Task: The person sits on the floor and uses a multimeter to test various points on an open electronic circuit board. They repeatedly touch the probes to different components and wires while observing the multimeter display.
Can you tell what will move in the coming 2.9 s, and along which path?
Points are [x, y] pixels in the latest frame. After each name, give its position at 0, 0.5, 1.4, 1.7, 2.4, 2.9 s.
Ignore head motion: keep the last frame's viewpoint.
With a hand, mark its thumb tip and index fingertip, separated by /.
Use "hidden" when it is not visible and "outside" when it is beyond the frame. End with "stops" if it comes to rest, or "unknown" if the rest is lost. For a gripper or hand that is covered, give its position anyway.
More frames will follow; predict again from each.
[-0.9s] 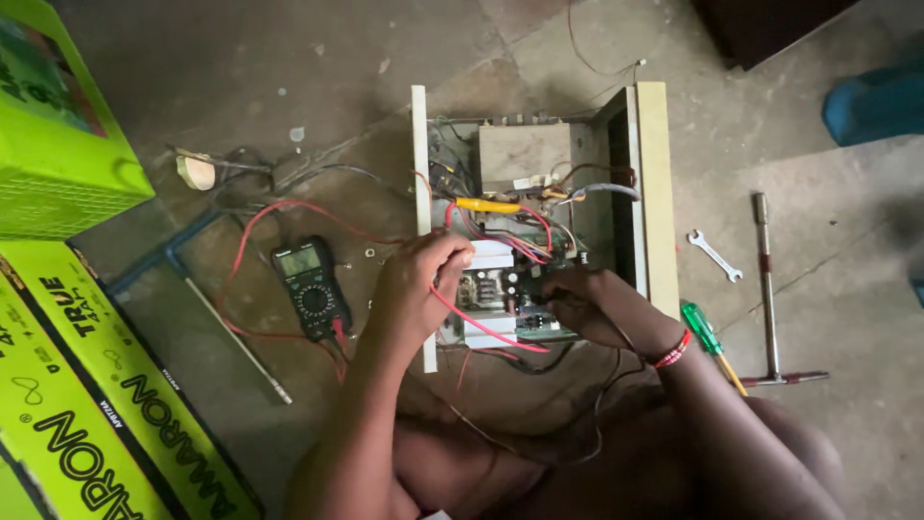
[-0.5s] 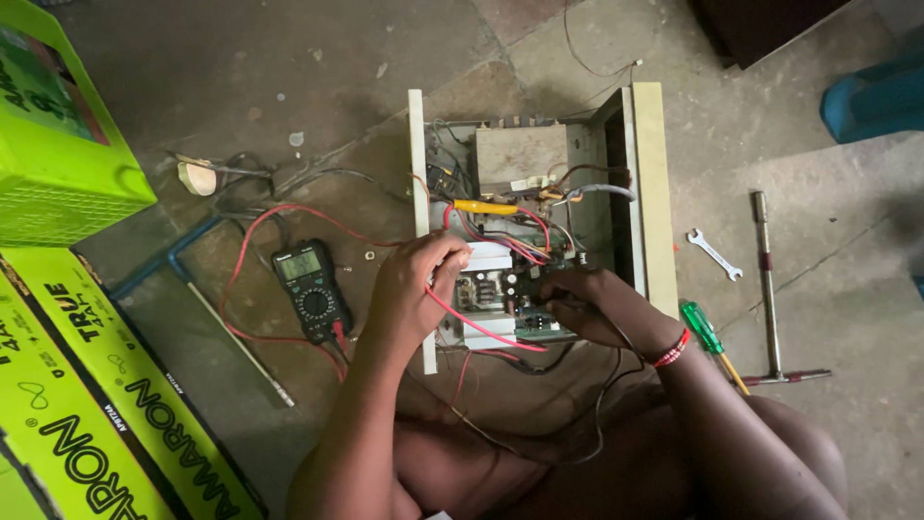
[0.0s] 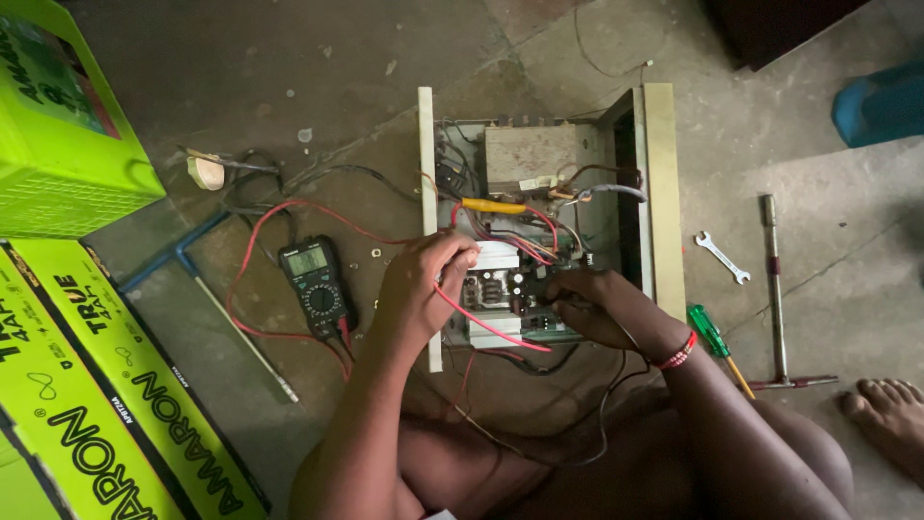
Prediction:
black multimeter probe with lead: [564, 296] [559, 295] [558, 294] [558, 294] [577, 277] [568, 282]
right hand: [557, 311]/[548, 294] [558, 311]/[546, 292] [556, 313]/[547, 294] [556, 313]/[547, 296] [559, 282]/[554, 263] [553, 287]/[547, 268]

